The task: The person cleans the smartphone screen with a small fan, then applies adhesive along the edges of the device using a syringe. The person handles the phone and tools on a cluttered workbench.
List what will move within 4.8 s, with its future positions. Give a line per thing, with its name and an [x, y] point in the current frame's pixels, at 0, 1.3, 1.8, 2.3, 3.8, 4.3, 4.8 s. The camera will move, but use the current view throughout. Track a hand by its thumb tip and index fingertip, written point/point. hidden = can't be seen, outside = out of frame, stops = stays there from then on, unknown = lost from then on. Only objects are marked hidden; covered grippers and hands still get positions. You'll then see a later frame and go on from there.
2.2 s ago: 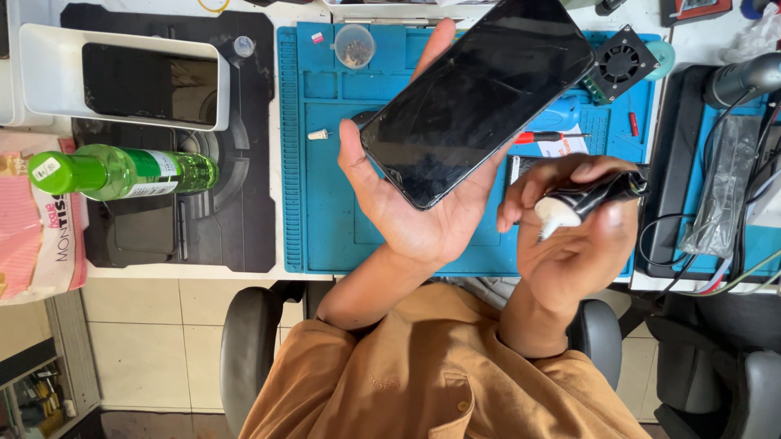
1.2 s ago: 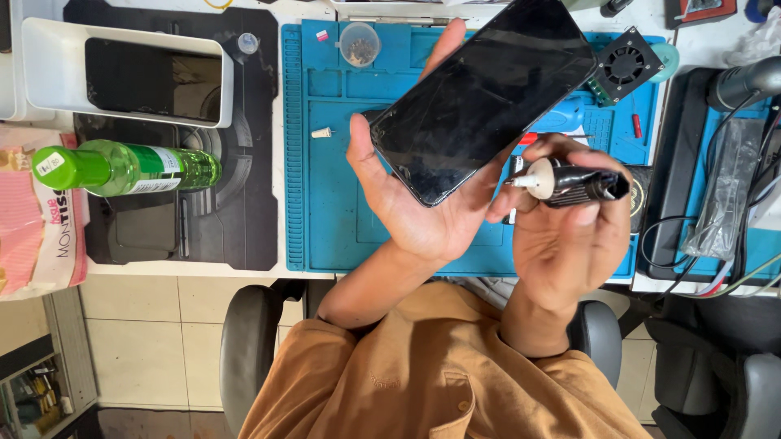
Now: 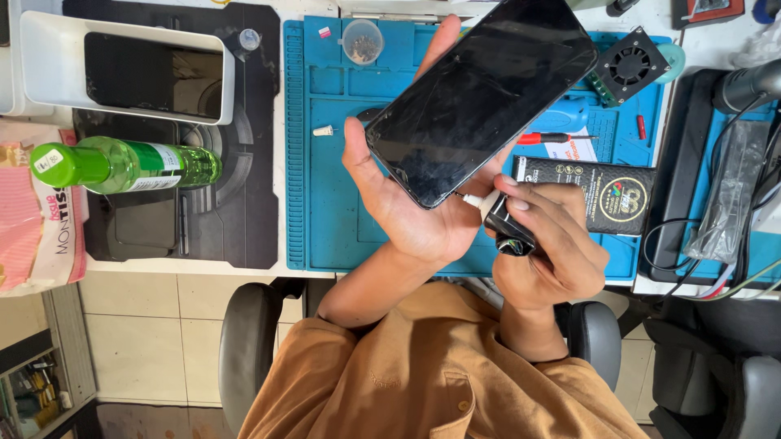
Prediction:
black smartphone with cracked screen: [481, 95] [492, 96] [494, 97] [497, 98] [509, 104] [519, 106] [524, 108]
black adhesive tube with white nozzle: [503, 219] [507, 216] [518, 212] [521, 212] [538, 211] [535, 217] [547, 217]
left hand: [340, 122]/[446, 53] [348, 124]/[459, 52] [343, 117]/[460, 54] [342, 118]/[464, 55] [354, 123]/[478, 57] [359, 122]/[495, 67] [361, 120]/[502, 68]
right hand: [496, 214]/[516, 197] [504, 209]/[521, 194] [510, 210]/[530, 190] [522, 206]/[537, 191] [536, 204]/[554, 190] [541, 206]/[558, 198] [544, 208]/[566, 198]

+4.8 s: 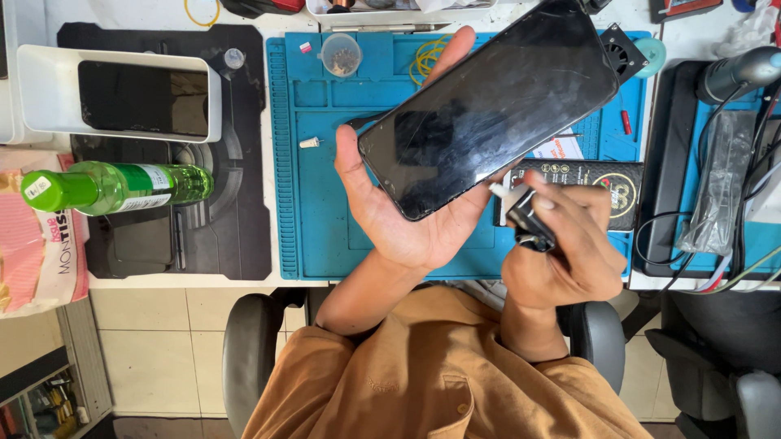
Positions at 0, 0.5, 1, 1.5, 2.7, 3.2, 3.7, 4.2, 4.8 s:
black smartphone with cracked screen: [488, 107] [494, 108] [497, 109] [501, 111] [507, 119] stops
black adhesive tube with white nozzle: [525, 213] [539, 211] [541, 211] [543, 217] [560, 217] [572, 214] [573, 218] [578, 217] [584, 218]
left hand: [332, 129]/[465, 71] [340, 128]/[469, 74] [337, 113]/[475, 68] [343, 117]/[481, 67] [350, 115]/[492, 72] [348, 115]/[495, 61] [352, 119]/[496, 74] [352, 118]/[502, 67] [350, 114]/[503, 61]
right hand: [522, 204]/[541, 193] [540, 199]/[554, 192] [538, 197]/[560, 192] [538, 200]/[562, 196] [558, 201]/[582, 195] [564, 194]/[592, 192] [572, 200]/[601, 196] [573, 200]/[601, 197] [582, 197]/[610, 198]

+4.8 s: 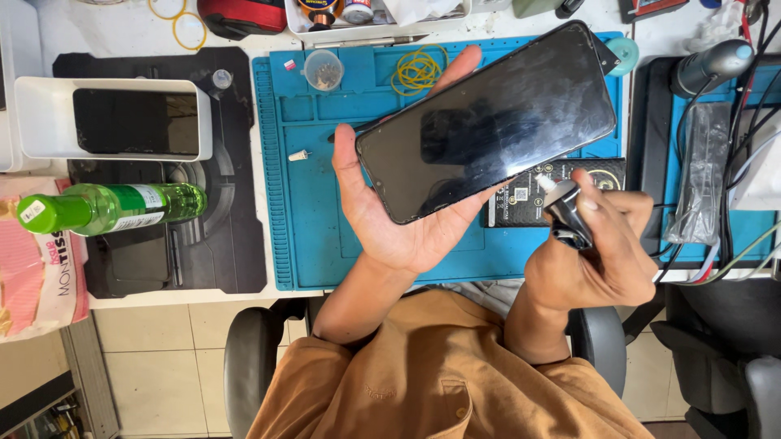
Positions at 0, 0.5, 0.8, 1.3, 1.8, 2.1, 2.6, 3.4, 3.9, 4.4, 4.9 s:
black smartphone with cracked screen: [486, 122] [489, 127] [463, 145] [407, 164] [399, 166] [403, 165] [404, 167] [407, 170] stops
black adhesive tube with white nozzle: [565, 212] [622, 191] [643, 176] [573, 208] [515, 242] [509, 241] [512, 242] [531, 239] [540, 237] stops
left hand: [329, 123]/[476, 65] [332, 121]/[482, 63] [311, 120]/[473, 58] [323, 124]/[438, 56] [308, 146]/[432, 49] [308, 137]/[430, 51] [315, 141]/[443, 54] [317, 134]/[447, 46] [318, 131]/[450, 47] [323, 139]/[452, 51] [322, 129]/[451, 57]
right hand: [564, 192]/[587, 190] [598, 194]/[639, 173] [631, 201]/[652, 160] [552, 233]/[587, 189] [507, 215]/[534, 222] [505, 220]/[527, 224] [509, 217]/[529, 225] [516, 211]/[544, 221] [527, 208]/[551, 218] [532, 209]/[558, 223] [541, 208]/[562, 219]

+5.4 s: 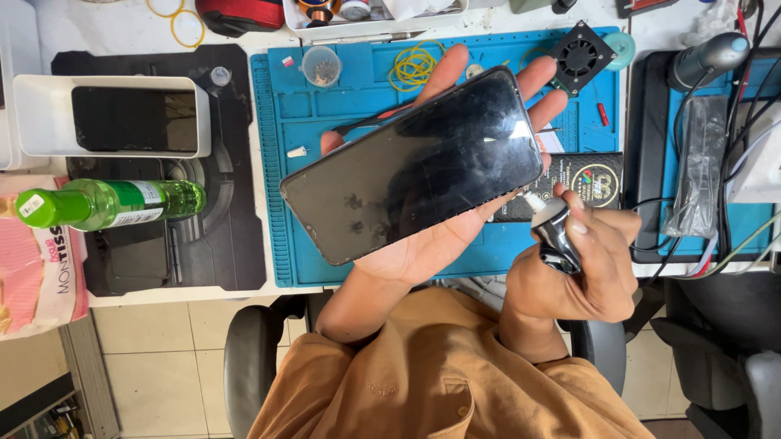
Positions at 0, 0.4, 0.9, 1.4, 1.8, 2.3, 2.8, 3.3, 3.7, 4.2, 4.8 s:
black smartphone with cracked screen: [411, 166] [413, 166] [410, 167] [410, 169] [414, 170] [418, 180] [396, 169] [363, 154] [425, 123] [415, 122] [397, 120]
black adhesive tube with white nozzle: [554, 233] [560, 231] [562, 230] [566, 232] [574, 232] [633, 165] [569, 167] [529, 254] [533, 273] [494, 266] [481, 263]
left hand: [322, 133]/[453, 48] [324, 130]/[453, 54] [319, 131]/[451, 53] [317, 135]/[455, 50] [320, 132]/[462, 52] [345, 103]/[499, 92] [315, 141]/[389, 55] [285, 159]/[339, 37] [350, 93]/[450, 11] [342, 98]/[431, 18] [321, 111]/[402, 19]
right hand: [551, 202]/[572, 212] [553, 196]/[577, 209] [555, 197]/[583, 208] [561, 197]/[588, 210] [566, 197]/[593, 208] [634, 190]/[630, 148] [575, 185]/[569, 151] [518, 271]/[551, 241] [510, 273]/[571, 255] [482, 253]/[502, 242] [477, 243]/[492, 239]

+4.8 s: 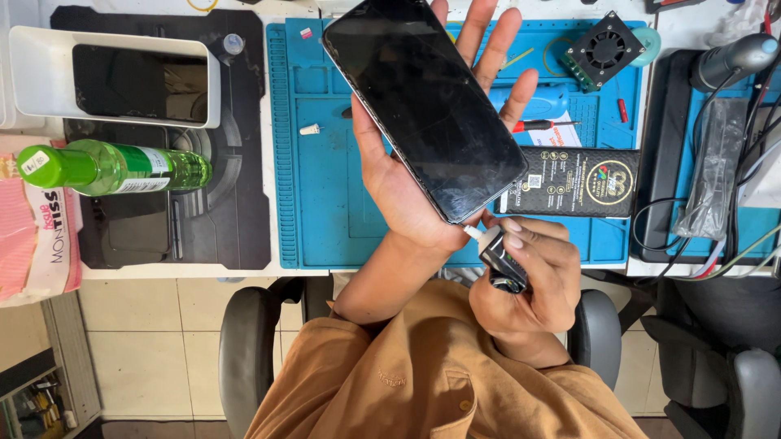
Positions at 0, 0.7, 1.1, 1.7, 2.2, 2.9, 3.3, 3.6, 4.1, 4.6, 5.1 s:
black smartphone with cracked screen: [425, 104] [432, 105] [435, 107] [438, 107] [441, 108] [444, 108] stops
black adhesive tube with white nozzle: [499, 257] [505, 257] [504, 260] [510, 258] [516, 256] [520, 256] [537, 250] [541, 250] [546, 250] stops
left hand: [348, 89]/outside [353, 88]/[453, 2] [362, 79]/[464, 2] [366, 78]/[469, 2] [371, 76]/[474, 4] unknown
right hand: [495, 236]/[512, 234] [503, 232]/[516, 237] [504, 234]/[517, 236] [510, 232]/[524, 236] [517, 227]/[528, 234] [526, 227]/[539, 232] [531, 225]/[546, 232] [534, 225]/[550, 230] [542, 228]/[559, 227] [549, 231]/[567, 227] [552, 228]/[568, 225]

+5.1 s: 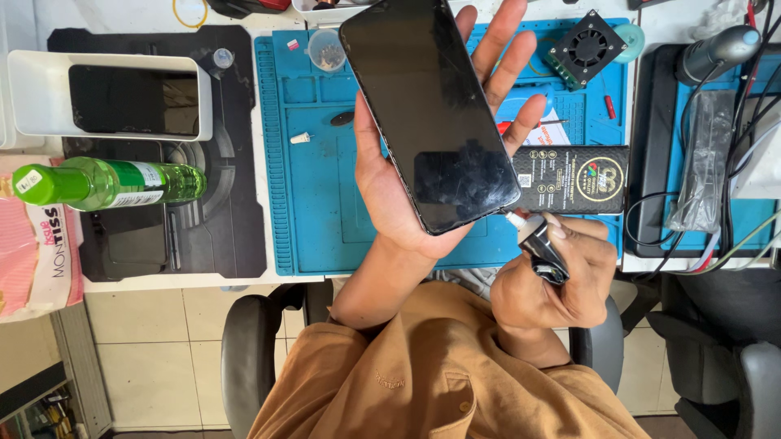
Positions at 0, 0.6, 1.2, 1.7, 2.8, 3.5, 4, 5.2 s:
black smartphone with cracked screen: [430, 113] [429, 113] [431, 115] [473, 110] [467, 101] [471, 104] [494, 110] [505, 121]
black adhesive tube with white nozzle: [541, 246] [555, 243] [552, 246] [606, 213] [495, 257] [492, 256] [493, 265] [499, 268]
left hand: [361, 78]/[469, 10] [361, 80]/[468, 10] [364, 79]/[475, 12] [403, 81]/[505, 13] [398, 92]/[491, 53] [397, 88]/[502, 59] [412, 101]/[513, 72] [432, 99]/[523, 80]
right hand: [540, 225]/[554, 221] [547, 226]/[564, 220] [547, 231]/[563, 222] [604, 226]/[594, 191] [487, 239]/[502, 233] [491, 229]/[506, 235] [491, 235]/[503, 237] [486, 238]/[512, 241]

